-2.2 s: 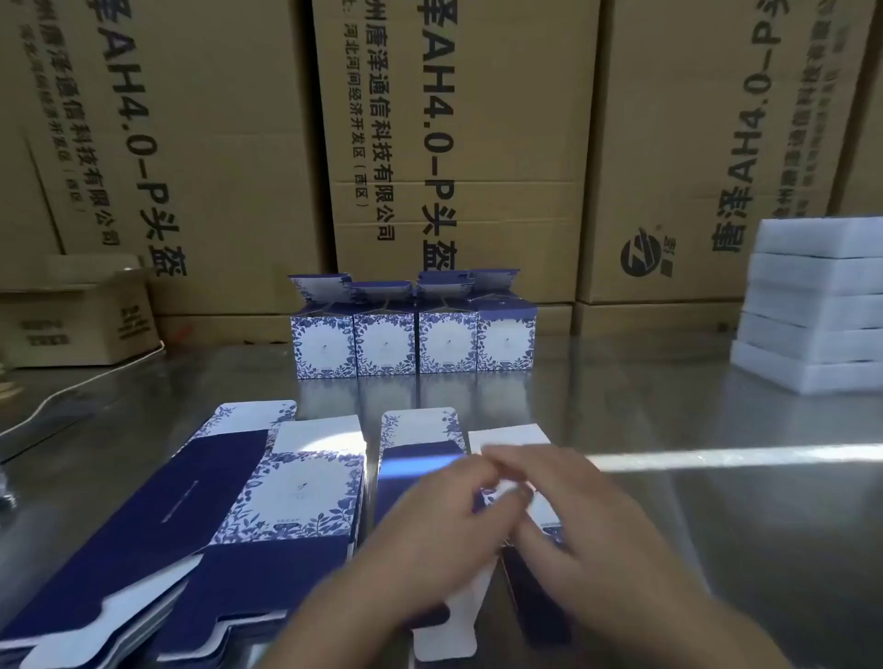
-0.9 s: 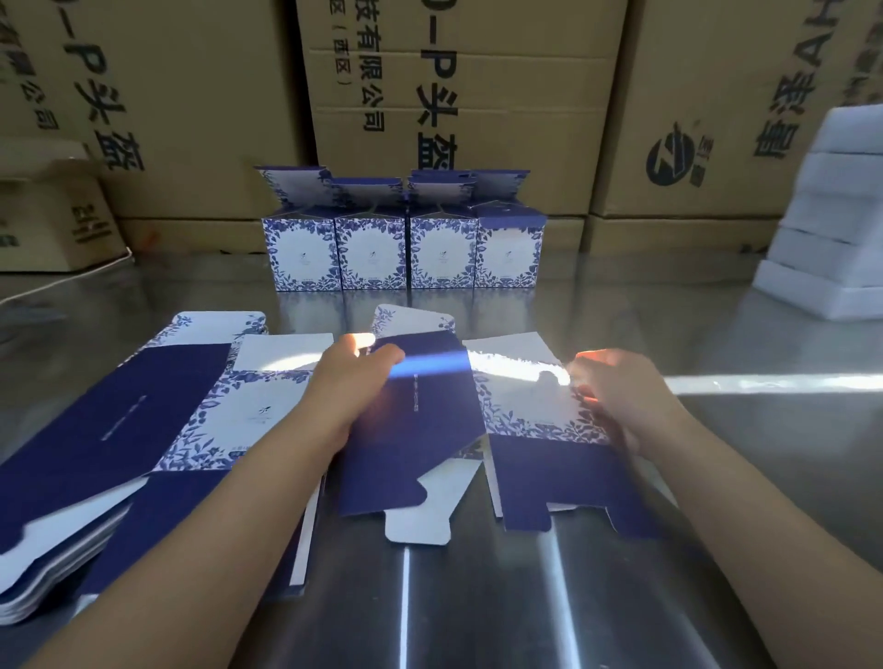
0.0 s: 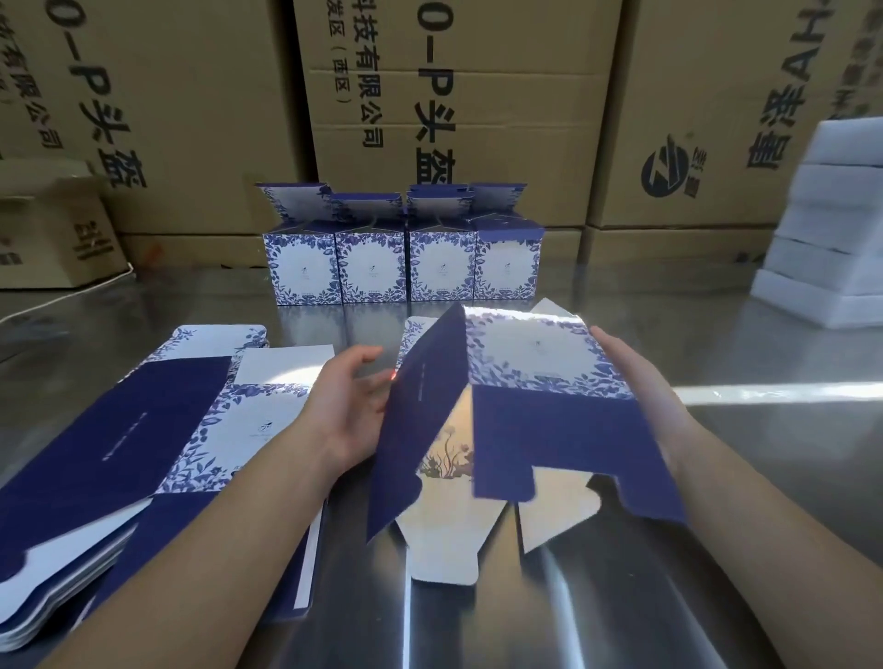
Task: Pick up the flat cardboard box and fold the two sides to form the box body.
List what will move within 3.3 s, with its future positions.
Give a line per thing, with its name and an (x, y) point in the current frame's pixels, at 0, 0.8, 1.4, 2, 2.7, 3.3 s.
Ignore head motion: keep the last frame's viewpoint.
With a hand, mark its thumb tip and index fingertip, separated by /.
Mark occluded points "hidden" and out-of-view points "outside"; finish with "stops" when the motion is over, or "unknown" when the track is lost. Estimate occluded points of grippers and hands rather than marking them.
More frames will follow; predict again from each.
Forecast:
blue and white floral cardboard box: (497, 414) (461, 405) (487, 403) (484, 407) (480, 413) (460, 377)
left hand: (391, 354)/(407, 374) (375, 305)/(421, 332) (420, 383)/(434, 395) (427, 386)/(426, 392) (418, 385)/(421, 396) (371, 310)/(430, 337)
right hand: (581, 327)/(539, 356) (534, 354)/(504, 380) (542, 375)/(522, 394) (535, 380)/(522, 398) (535, 383)/(531, 392) (540, 338)/(541, 309)

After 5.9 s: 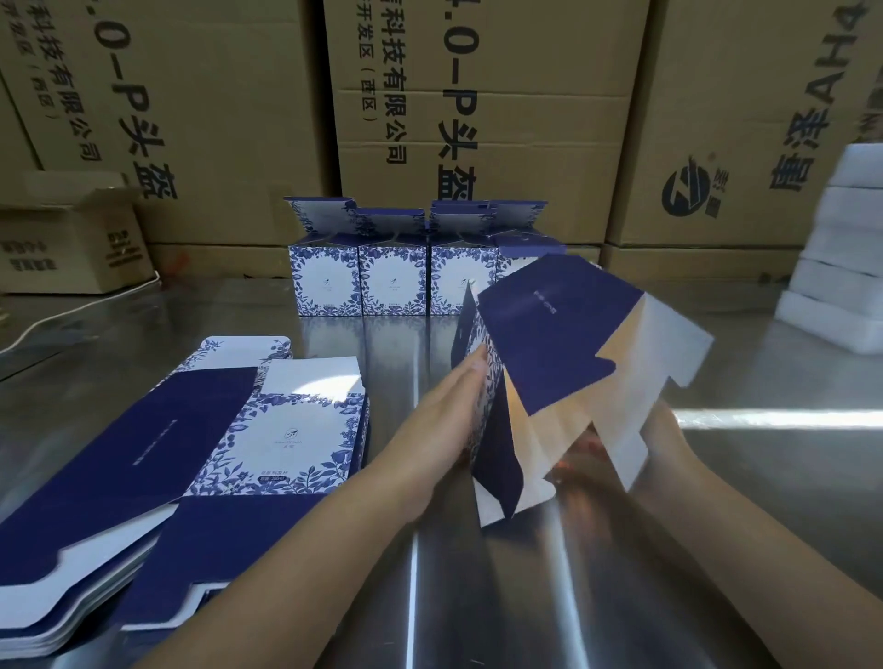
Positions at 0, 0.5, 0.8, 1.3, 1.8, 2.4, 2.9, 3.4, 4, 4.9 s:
blue and white floral cardboard box: (559, 372) (508, 386) (482, 386) (491, 375) (537, 338) (506, 332) (534, 346) (514, 347) (512, 359) (507, 385)
left hand: (478, 353)/(495, 338) (450, 345)/(492, 364) (407, 317)/(472, 331) (418, 313)/(471, 331) (459, 324)/(501, 338) (452, 330)/(462, 312) (463, 336)/(509, 327) (440, 325)/(497, 323) (467, 335)/(518, 337) (449, 351)/(469, 397)

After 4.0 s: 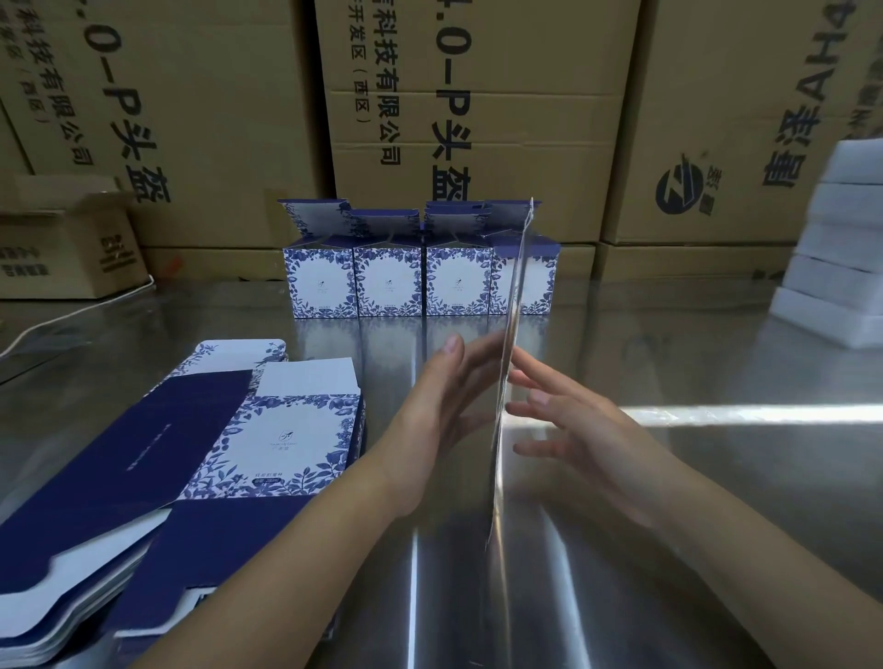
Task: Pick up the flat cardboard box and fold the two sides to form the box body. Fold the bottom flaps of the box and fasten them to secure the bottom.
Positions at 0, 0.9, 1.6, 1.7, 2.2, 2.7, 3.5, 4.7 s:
blue and white floral cardboard box: (506, 359) (502, 385) (500, 397) (501, 398) (497, 398) (491, 393) (507, 403) (511, 426)
left hand: (460, 336)/(512, 337) (444, 351)/(464, 397) (439, 363)/(457, 380) (439, 370)/(455, 380) (447, 410)/(444, 373) (438, 404)/(442, 368) (431, 410)/(465, 382) (500, 378)/(500, 341)
right hand: (532, 397)/(504, 346) (567, 350)/(549, 332) (558, 359)/(559, 379) (559, 359)/(564, 389) (558, 366)/(562, 390) (553, 377)/(559, 391) (556, 386)/(556, 328) (522, 409)/(523, 367)

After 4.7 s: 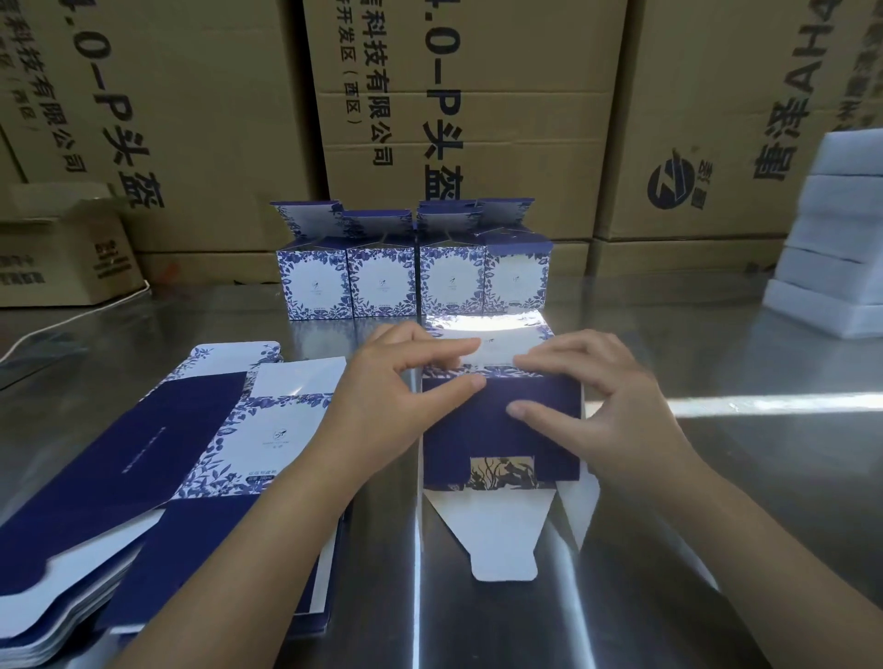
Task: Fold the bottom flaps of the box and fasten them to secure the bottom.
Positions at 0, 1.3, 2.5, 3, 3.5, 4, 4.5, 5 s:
left hand: (488, 374)/(488, 338) (500, 396)/(513, 368) (498, 394)/(507, 375) (482, 399)/(497, 365) (478, 397)/(494, 369) (451, 367)/(456, 353) (451, 368)/(457, 355) (500, 382)/(510, 358)
right hand: (511, 404)/(511, 363) (520, 406)/(503, 374) (517, 405)/(504, 377) (537, 408)/(519, 375) (531, 404)/(520, 370) (547, 380)/(543, 356) (549, 375)/(542, 354) (520, 386)/(516, 359)

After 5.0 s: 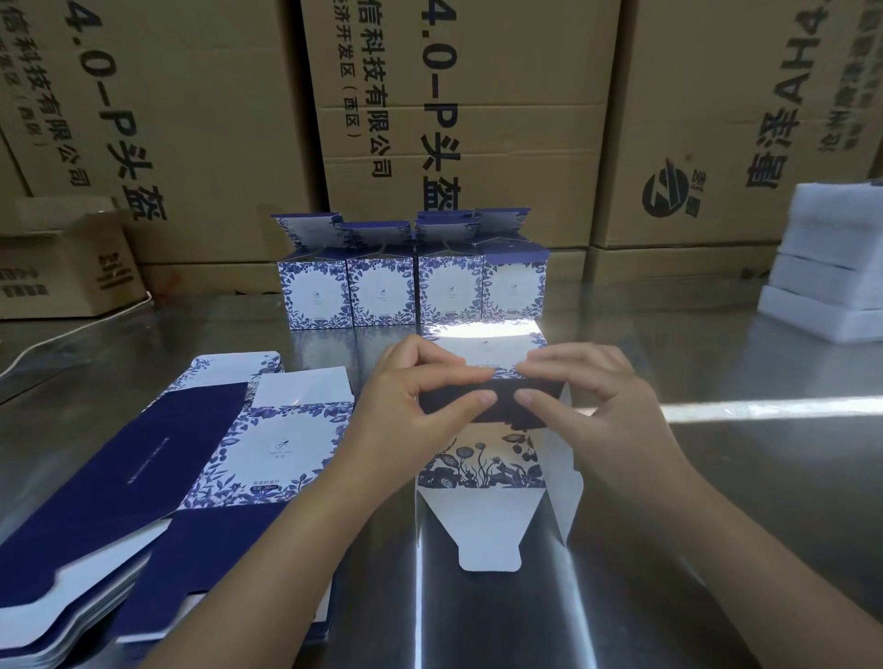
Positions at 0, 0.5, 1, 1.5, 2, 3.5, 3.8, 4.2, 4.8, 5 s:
blue and white floral cardboard box: (490, 417) (488, 424) (478, 413) (457, 397) (475, 377) (483, 397) (470, 396) (473, 398) (476, 403) (469, 413)
left hand: (497, 391)/(506, 368) (502, 383)/(511, 367) (461, 369)/(459, 346) (432, 346)/(422, 329) (430, 344)/(415, 336) (423, 346)/(447, 335) (421, 381)/(443, 342) (431, 380)/(443, 344) (415, 381)/(453, 345) (467, 382)/(467, 353)
right hand: (517, 394)/(512, 368) (512, 393)/(507, 378) (572, 362)/(542, 398) (557, 356)/(519, 396) (590, 348)/(557, 343) (552, 368)/(533, 345) (513, 383)/(523, 345) (524, 387)/(527, 371) (551, 389)/(515, 401) (543, 395)/(510, 407)

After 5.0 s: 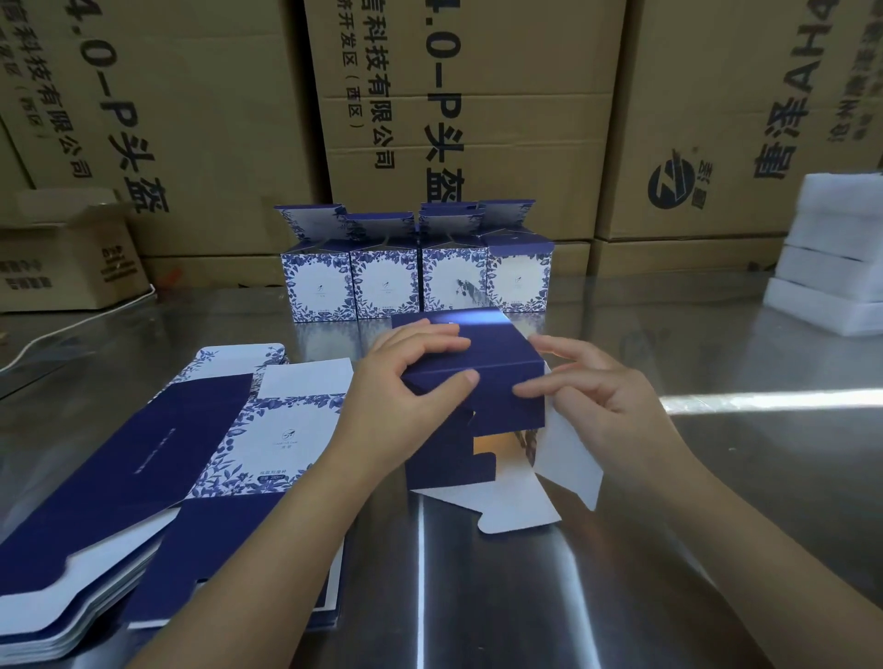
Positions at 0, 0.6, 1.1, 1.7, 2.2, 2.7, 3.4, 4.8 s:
left hand: (474, 373)/(474, 343) (498, 404)/(495, 355) (497, 393)/(497, 352) (494, 392)/(501, 352) (496, 391)/(503, 350) (497, 390)/(501, 356) (484, 379)/(490, 348) (494, 375)/(496, 347)
right hand: (550, 385)/(518, 397) (537, 383)/(525, 353) (529, 376)/(534, 353) (534, 379)/(536, 367) (540, 380)/(539, 370) (536, 380)/(536, 367) (505, 391)/(485, 349) (503, 380)/(491, 357)

